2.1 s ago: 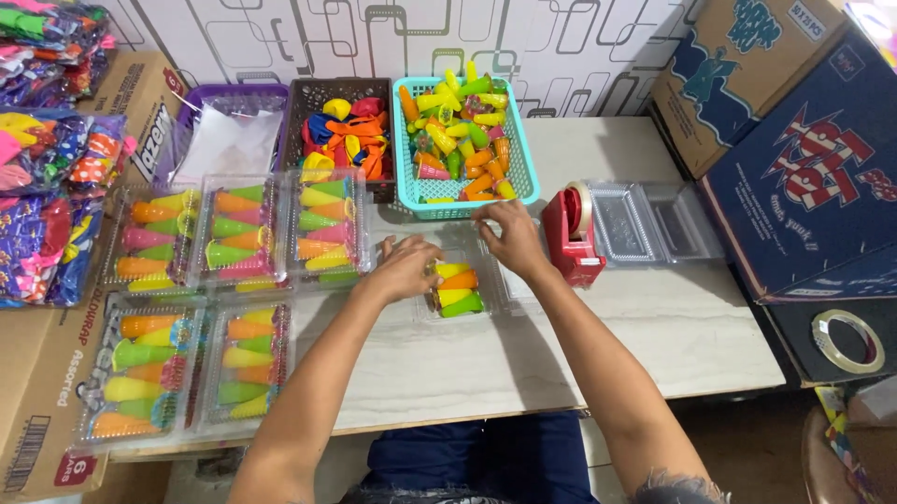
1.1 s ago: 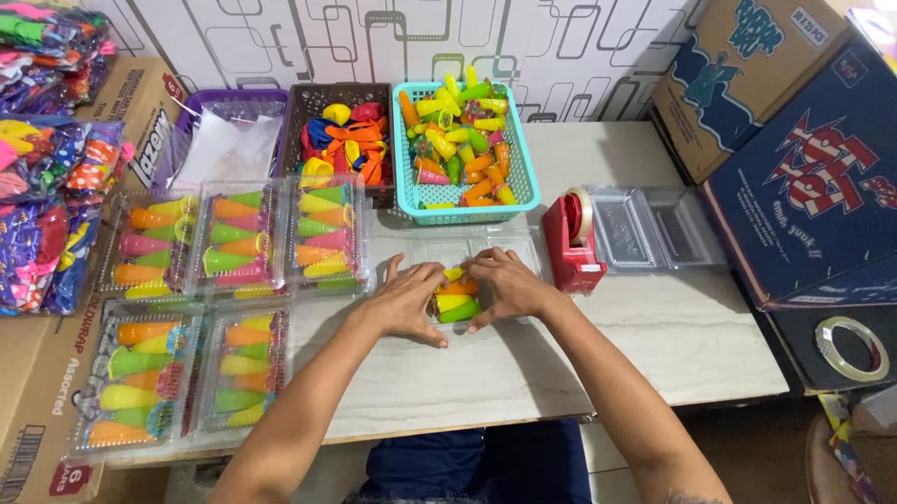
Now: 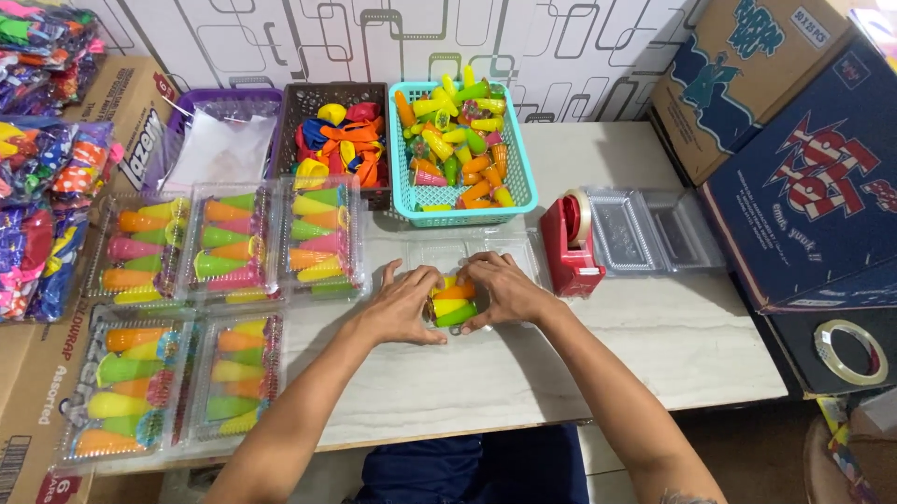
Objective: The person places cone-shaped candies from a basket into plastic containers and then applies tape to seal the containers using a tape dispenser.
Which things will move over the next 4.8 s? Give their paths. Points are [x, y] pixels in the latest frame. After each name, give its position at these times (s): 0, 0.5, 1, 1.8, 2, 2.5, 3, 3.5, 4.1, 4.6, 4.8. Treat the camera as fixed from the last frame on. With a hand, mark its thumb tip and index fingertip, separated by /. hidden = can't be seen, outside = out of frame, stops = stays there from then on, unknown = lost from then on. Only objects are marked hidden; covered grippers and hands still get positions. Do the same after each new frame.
pink cone candy: [429, 179] [429, 179] [429, 179] [429, 179] [429, 179] [437, 180] [443, 177] [463, 177] [459, 254] [450, 266] [451, 266]
left hand: [442, 343]/[440, 292] [453, 344]/[447, 281] [452, 316]/[446, 272] [420, 189]/[429, 174] [419, 196]/[428, 177] [416, 190]/[426, 178] [431, 186]/[431, 173] [470, 191]/[462, 171] [437, 257]/[441, 236] [433, 279]/[438, 272] [432, 279]/[438, 271]
right hand: [464, 336]/[463, 287] [464, 336]/[459, 280] [463, 302]/[461, 264] [478, 191]/[477, 187] [478, 191]/[476, 190] [479, 197]/[476, 191] [481, 196]/[478, 189] [481, 204]/[485, 169] [473, 265]/[468, 244] [459, 270]/[461, 261] [459, 268]/[458, 260]

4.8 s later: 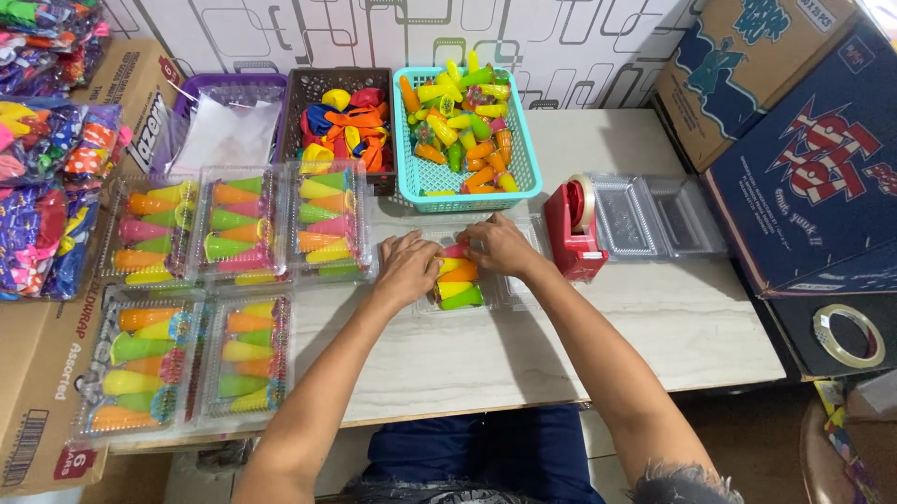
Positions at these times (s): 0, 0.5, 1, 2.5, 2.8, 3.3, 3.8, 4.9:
left hand: [437, 263]/[443, 256] [439, 265]/[442, 258] [463, 322]/[451, 252] [424, 165]/[435, 143] [426, 159]/[433, 135] [453, 141]/[445, 113] [457, 123]/[445, 98] [447, 147]/[450, 138]
right hand: [463, 252]/[462, 245] [464, 252]/[461, 246] [470, 315]/[455, 249] [487, 164]/[475, 151] [491, 166]/[481, 151] [491, 150]/[484, 133] [471, 135]/[482, 109] [493, 150]/[484, 138]

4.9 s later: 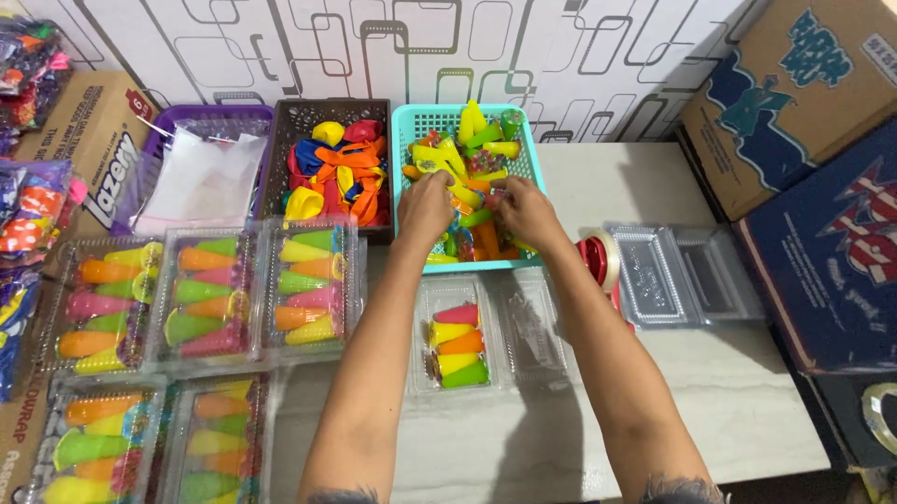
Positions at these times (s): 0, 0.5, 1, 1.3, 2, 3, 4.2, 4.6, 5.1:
yellow cone candy: hidden hidden [440, 238] [448, 257] [447, 304] stops
left hand: [447, 196]/[451, 185] [436, 250]/[447, 236] [436, 242]/[450, 227] [450, 255]/[446, 240] [440, 289]/[428, 267] [433, 323]/[443, 303] [435, 256]/[446, 246] [440, 259]/[450, 249] [444, 263]/[456, 250]
right hand: [499, 200]/[490, 185] [494, 233]/[498, 225] [496, 245]/[495, 227] [503, 271]/[499, 246] [465, 317]/[458, 307] [462, 303]/[458, 295] [507, 242]/[497, 232] [492, 238]/[485, 213] [498, 235]/[503, 223]

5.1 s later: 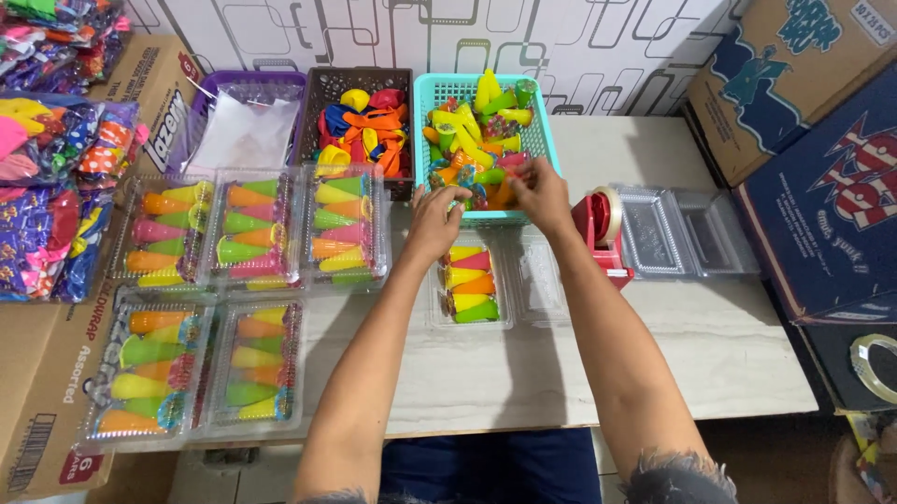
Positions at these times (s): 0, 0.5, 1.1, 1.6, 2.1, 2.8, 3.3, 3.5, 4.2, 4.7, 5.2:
orange cone candy: [503, 195] [492, 233] [466, 240] [466, 243] [467, 244] [500, 315] stops
left hand: [460, 206]/[471, 195] [449, 257]/[461, 237] [448, 258]/[455, 237] [445, 251]/[455, 235] [456, 260]/[462, 248] [468, 307]/[467, 275] [466, 310]/[467, 273] [469, 294]/[465, 252] [458, 299]/[454, 263] [459, 310]/[454, 266] [463, 319]/[454, 271]
right hand: [510, 184]/[514, 174] [499, 235]/[508, 214] [474, 247]/[477, 226] [495, 233]/[483, 223] [480, 257]/[475, 248] [483, 314]/[479, 275] [482, 312]/[479, 271] [479, 298]/[477, 252] [490, 312]/[484, 266] [488, 316]/[481, 272] [493, 324]/[491, 279]

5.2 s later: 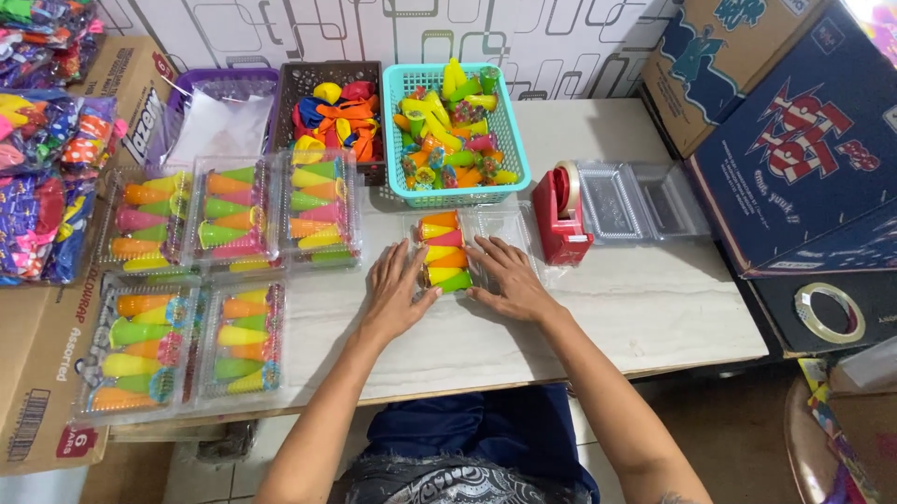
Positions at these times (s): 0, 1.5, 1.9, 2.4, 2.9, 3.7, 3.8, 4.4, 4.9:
clear plastic clamshell container: [446, 253] [450, 266] [452, 267] [448, 266] [447, 266] [480, 261] [480, 261] [477, 252] [469, 239]
left hand: [438, 289]/[428, 246] [421, 299]/[418, 270] [428, 298]/[425, 271] [408, 276]/[400, 257] [413, 266]/[413, 261] [473, 287]/[465, 283] [473, 287]/[463, 283] [428, 272]/[425, 268] [430, 271]/[424, 266]
right hand: [467, 293]/[463, 252] [545, 287]/[551, 271] [535, 285]/[573, 264] [440, 311]/[444, 293] [436, 319]/[437, 308] [519, 302]/[538, 276] [521, 298]/[542, 272] [528, 282]/[545, 263] [522, 261]/[538, 248]

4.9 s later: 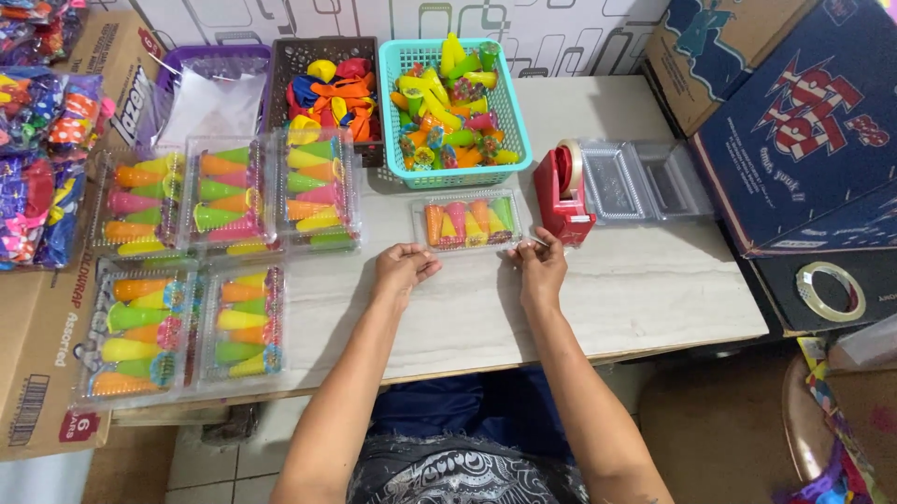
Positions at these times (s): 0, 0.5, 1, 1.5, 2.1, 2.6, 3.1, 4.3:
right hand: [522, 243]/[538, 229] [526, 236]/[543, 227] [528, 238]/[543, 227] [529, 238]/[535, 231] [531, 238]/[536, 228] [532, 238]/[534, 227] [596, 237]/[598, 230] [581, 210]/[584, 193]

